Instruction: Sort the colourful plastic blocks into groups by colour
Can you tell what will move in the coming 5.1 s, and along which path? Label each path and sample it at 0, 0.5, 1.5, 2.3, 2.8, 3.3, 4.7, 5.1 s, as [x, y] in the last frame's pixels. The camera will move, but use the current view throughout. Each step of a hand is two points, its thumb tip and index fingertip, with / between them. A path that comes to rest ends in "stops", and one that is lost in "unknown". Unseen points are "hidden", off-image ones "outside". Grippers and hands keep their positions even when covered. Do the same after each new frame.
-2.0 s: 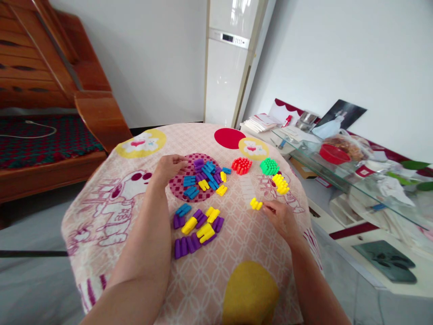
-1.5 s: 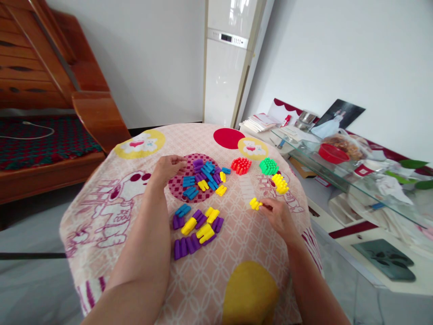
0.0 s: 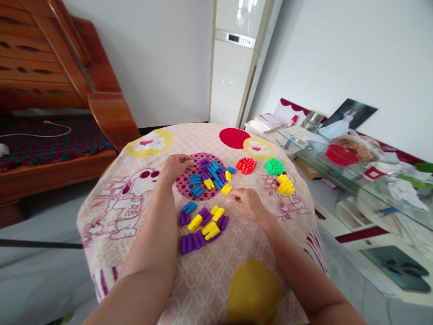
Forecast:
yellow plastic block: [217, 213] [219, 207] [276, 183] hidden hidden hidden hidden hidden
yellow plastic block: [210, 230] [210, 230] [210, 230] [210, 230] [210, 230] [223, 219] [266, 179] [275, 178]
right hand: [228, 201]/[229, 203] [219, 214]/[221, 212] [277, 184]/[277, 187] [256, 191]/[254, 193] [214, 225]/[214, 218] [224, 214]/[224, 216] [268, 182]/[267, 182] [276, 179]/[276, 180]

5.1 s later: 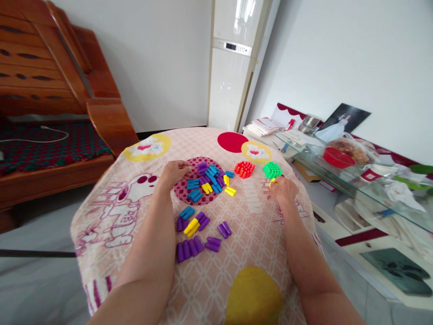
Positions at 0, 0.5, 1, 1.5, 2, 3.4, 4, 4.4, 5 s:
yellow plastic block: [192, 227] [192, 227] [213, 206] [243, 191] [245, 190] hidden hidden hidden hidden
purple plastic block: [202, 220] [202, 220] [210, 220] [235, 196] [237, 193] hidden hidden hidden hidden
yellow plastic block: [230, 191] [230, 191] [230, 191] [230, 191] [230, 191] [230, 191] [239, 196] [268, 187] hidden
left hand: [193, 170]/[192, 168] [193, 170]/[192, 168] [191, 170]/[191, 168] [213, 172]/[215, 167] [241, 203]/[247, 192] [221, 178]/[224, 172] [209, 168]/[209, 164] [209, 167]/[207, 164] [207, 166]/[205, 163]
right hand: [274, 182]/[275, 184] [209, 215]/[205, 213] [213, 210]/[216, 206] [245, 189]/[249, 191] [251, 188]/[251, 190] [242, 184]/[239, 187] [236, 194]/[237, 194] [271, 187]/[269, 187] [253, 185]/[250, 179]

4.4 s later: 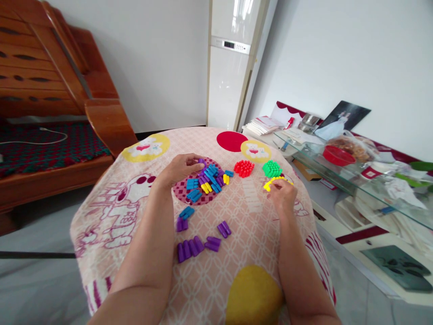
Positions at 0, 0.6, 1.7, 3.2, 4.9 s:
yellow plastic block: [226, 180] [226, 180] [269, 186] hidden hidden
left hand: [208, 166]/[206, 164] [206, 165]/[204, 162] [205, 165]/[203, 162] [206, 164]/[205, 159] [212, 209]/[216, 200]
right hand: [271, 185]/[268, 186] [252, 184]/[250, 178] [273, 179]/[271, 182] [292, 196]/[287, 194] [299, 201]/[291, 195]

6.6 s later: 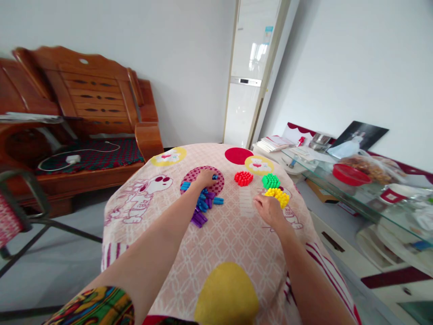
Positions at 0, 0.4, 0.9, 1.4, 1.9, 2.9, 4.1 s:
purple plastic block: [215, 177] [211, 183] [241, 191] [240, 193] [248, 190] stops
left hand: [216, 182]/[217, 177] [211, 189]/[219, 183] [240, 193]/[240, 187] [242, 195]/[237, 195] [203, 181]/[205, 178] [193, 189]/[194, 187] [245, 199]/[245, 193]
right hand: [256, 201]/[255, 206] [251, 202]/[250, 208] [242, 200]/[241, 203] [240, 198]/[240, 198] [251, 194]/[249, 195] [252, 196]/[250, 196] [251, 197]/[249, 199]

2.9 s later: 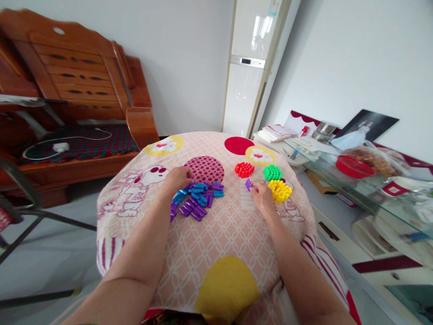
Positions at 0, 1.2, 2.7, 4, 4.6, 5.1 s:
purple plastic block: hidden [245, 185] [236, 190] stops
purple plastic block: hidden hidden hidden [188, 180] [237, 173] [238, 182]
left hand: [191, 180]/[191, 178] [245, 191]/[246, 185] [203, 208]/[208, 197] [195, 184]/[195, 177] [237, 178]/[239, 174] [238, 187]/[240, 179]
right hand: [252, 188]/[250, 188] [251, 189]/[250, 190] [254, 191]/[250, 191] [254, 191]/[250, 190] [238, 190]/[234, 183] [248, 187]/[245, 182]

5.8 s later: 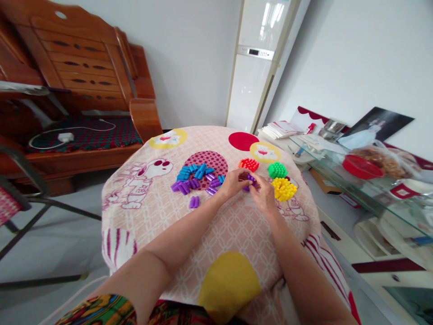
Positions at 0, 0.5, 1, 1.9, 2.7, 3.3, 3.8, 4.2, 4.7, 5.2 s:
purple plastic block: [251, 179] [253, 180] [262, 183] [260, 187] hidden hidden hidden hidden hidden hidden
purple plastic block: hidden hidden hidden hidden hidden [185, 188] [196, 183] [203, 183] [231, 179] [253, 186]
left hand: [252, 184]/[253, 176] [254, 180]/[249, 180] [244, 192]/[248, 178] [251, 192]/[256, 180] [236, 181]/[240, 174] [202, 175]/[203, 171] [197, 186]/[196, 184] [201, 188]/[203, 184] [229, 177]/[232, 175] [254, 193]/[251, 190]
right hand: [251, 185]/[247, 173] [250, 186]/[249, 177] [262, 189]/[260, 179] [256, 193]/[254, 186] [256, 190]/[260, 178] [259, 187]/[261, 179] [259, 187]/[260, 179] [260, 186]/[261, 179] [260, 185]/[260, 179] [262, 182]/[260, 178]

